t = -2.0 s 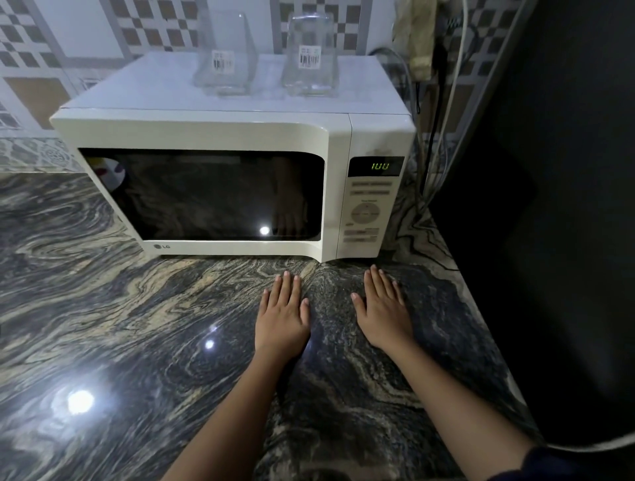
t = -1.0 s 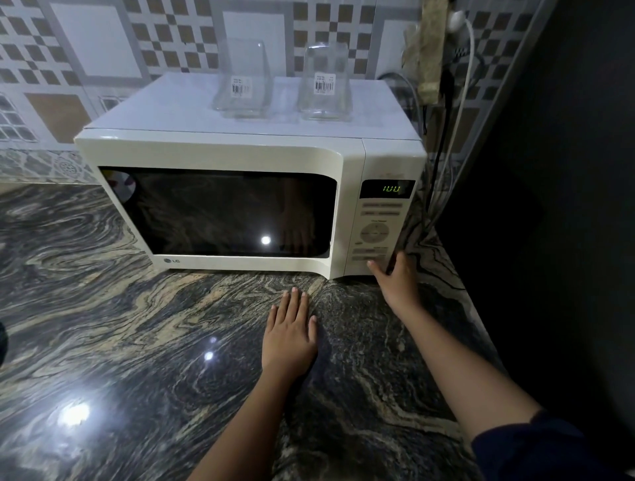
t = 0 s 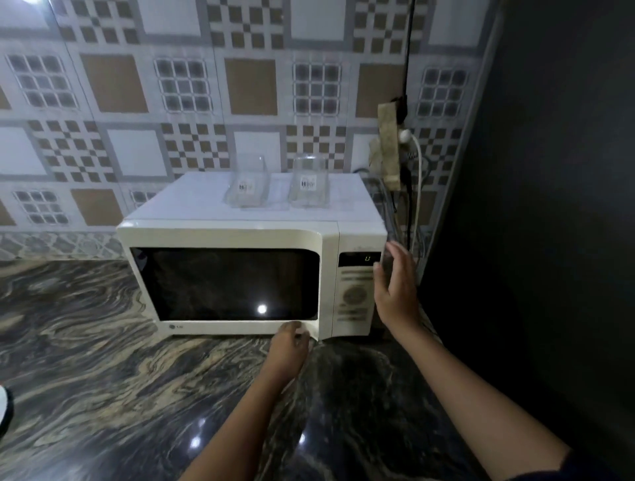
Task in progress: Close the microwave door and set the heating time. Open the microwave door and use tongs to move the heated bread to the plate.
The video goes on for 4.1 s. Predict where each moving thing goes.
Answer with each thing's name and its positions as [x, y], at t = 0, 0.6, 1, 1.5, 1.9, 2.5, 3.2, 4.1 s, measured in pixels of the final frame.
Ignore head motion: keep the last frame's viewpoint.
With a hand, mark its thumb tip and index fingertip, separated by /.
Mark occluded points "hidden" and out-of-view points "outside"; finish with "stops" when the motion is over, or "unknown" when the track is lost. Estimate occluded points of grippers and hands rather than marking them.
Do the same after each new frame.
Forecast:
white microwave door with dark window: [230, 283] [236, 285] [232, 296] [211, 317] [160, 359] [0, 426] [17, 395] [45, 376]
left hand: [307, 332]/[302, 325] [325, 276]/[324, 292] [321, 298]/[311, 315] [302, 339]/[284, 357] [235, 414]/[215, 445] outside outside outside
right hand: [376, 260]/[385, 245] [347, 233]/[343, 213] [342, 234]/[342, 215] [329, 252]/[337, 237] [227, 330]/[228, 312] outside outside outside

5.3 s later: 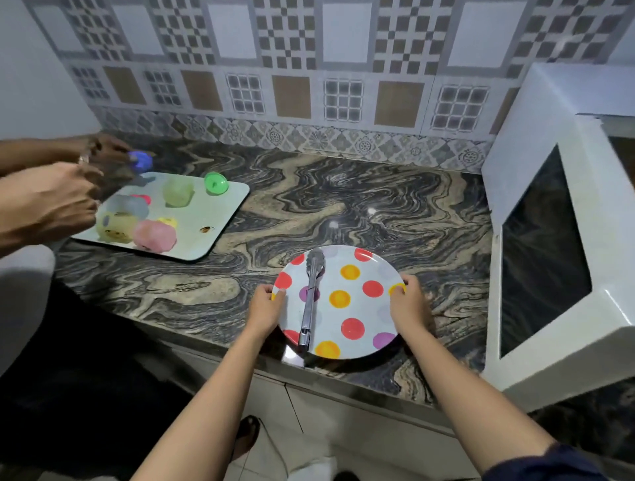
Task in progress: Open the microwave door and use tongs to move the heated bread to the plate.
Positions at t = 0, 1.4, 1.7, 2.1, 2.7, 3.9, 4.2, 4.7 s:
white polka-dot plate: [339, 301] outside outside outside outside outside outside outside
metal tongs: [311, 300] [266, 469] outside outside outside outside outside outside
left hand: [282, 287]/[277, 291] outside outside outside outside [604, 315]/[580, 298] [608, 314]/[588, 301] [629, 332]/[617, 321]
right hand: [403, 289]/[399, 282] [413, 426]/[405, 386] outside outside outside outside outside outside

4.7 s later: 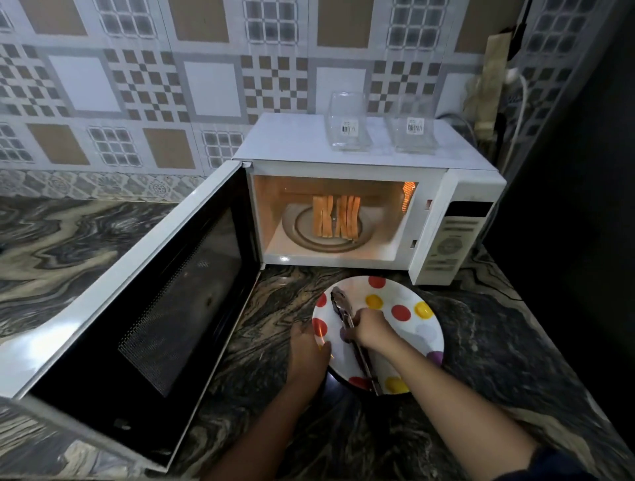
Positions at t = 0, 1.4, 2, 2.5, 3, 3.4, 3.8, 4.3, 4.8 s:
metal tongs: [356, 340] [349, 296] [346, 252] [330, 220] [329, 224] [329, 227] [335, 245] [418, 306] [431, 337]
stack of bread slices: [322, 216] [322, 216] [322, 216] [322, 216] [322, 212] [322, 214] [325, 232] [403, 294] [421, 324]
left hand: [325, 341]/[324, 332] [323, 255]/[329, 258] [295, 305]/[286, 293] [295, 312]/[289, 287] [294, 312]/[289, 287] [295, 312]/[289, 288] [293, 327]/[286, 300] [306, 382]/[291, 365] [313, 405]/[291, 362]
right hand: [340, 334]/[352, 333] [344, 290]/[347, 315] [327, 254]/[350, 248] [312, 227]/[338, 218] [335, 218]/[338, 222] [329, 225]/[341, 210] [326, 246]/[336, 249] [410, 320]/[424, 320] [423, 352]/[443, 345]

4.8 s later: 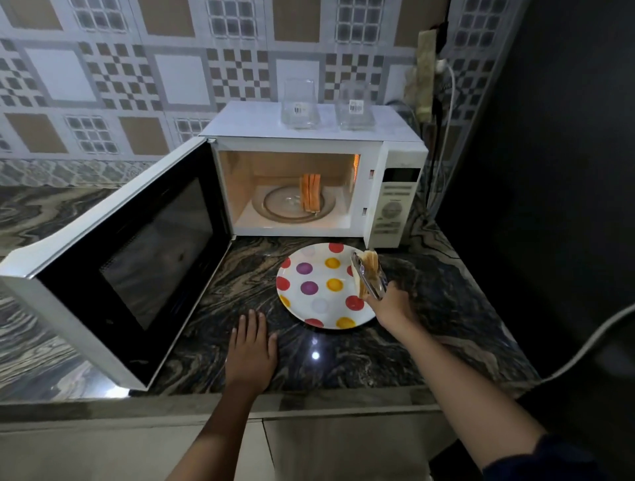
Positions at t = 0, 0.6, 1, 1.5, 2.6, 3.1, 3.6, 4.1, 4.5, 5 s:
metal tongs: [375, 283] [365, 241] [329, 209] [312, 195] [310, 198] [310, 195] [311, 198] [319, 206] [335, 230] [347, 279]
stack of bread slices: [311, 193] [311, 193] [311, 193] [311, 193] [313, 190] [311, 189] [310, 193] [315, 204] [329, 222] [342, 273]
left hand: [271, 335]/[257, 309] [269, 324]/[261, 307] [265, 281]/[260, 268] [265, 270]/[261, 254] [266, 271]/[262, 253] [268, 271]/[263, 256] [268, 271]/[263, 254] [264, 282]/[260, 263] [265, 313]/[258, 294] [265, 337]/[256, 310]
right hand: [366, 293]/[385, 289] [359, 254]/[382, 249] [318, 212]/[329, 213] [301, 198]/[320, 199] [303, 203]/[324, 198] [307, 199]/[317, 197] [310, 203]/[320, 201] [311, 209]/[323, 215] [329, 234]/[345, 233] [339, 284]/[358, 281]

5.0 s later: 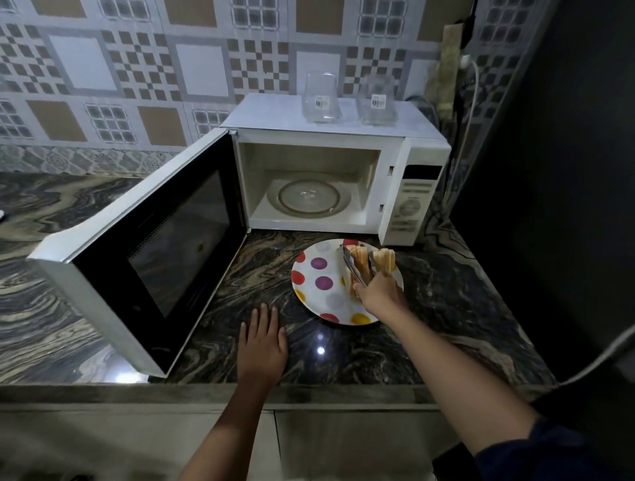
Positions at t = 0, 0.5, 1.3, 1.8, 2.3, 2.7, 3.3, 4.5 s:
metal tongs: [363, 276] [363, 278] [346, 262] [331, 302] [314, 286] [342, 275] [331, 219] [329, 284]
left hand: [281, 330]/[271, 304] [281, 332]/[271, 305] [296, 304]/[317, 316] [294, 268]/[311, 269] [263, 265]/[271, 261] [308, 240]/[318, 241] [278, 239]/[274, 235] [278, 272]/[269, 257]
right hand: [356, 281]/[374, 279] [358, 284]/[386, 277] [338, 279]/[353, 267] [346, 313]/[347, 316] [373, 291]/[372, 270] [344, 288]/[332, 282] [322, 220]/[322, 229] [325, 256]/[328, 249]

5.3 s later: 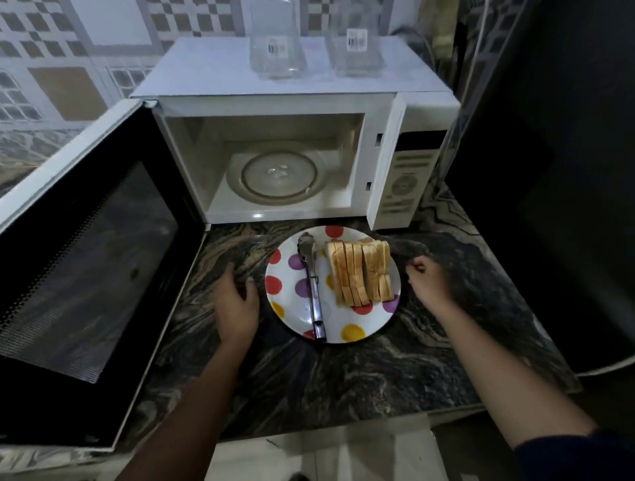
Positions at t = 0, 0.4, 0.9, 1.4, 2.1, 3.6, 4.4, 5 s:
white polka-dot plate: [332, 284] [332, 287] [328, 284] [324, 299] outside outside outside outside
metal tongs: [313, 286] [313, 286] [305, 285] [298, 301] outside outside outside outside
stack of bread slices: [377, 271] [377, 271] [375, 269] [378, 281] [340, 480] outside outside [0, 342]
stack of bread slices: [346, 273] [346, 273] [342, 272] [341, 285] outside outside outside outside
left hand: [251, 279]/[234, 266] [268, 282]/[267, 271] [267, 276]/[261, 260] [250, 290]/[246, 272] outside outside outside outside
right hand: [407, 266]/[404, 268] [396, 267]/[392, 262] [392, 263]/[388, 251] [391, 279]/[389, 261] [340, 425]/[328, 396] outside [25, 328]/[38, 320] [47, 339]/[60, 317]

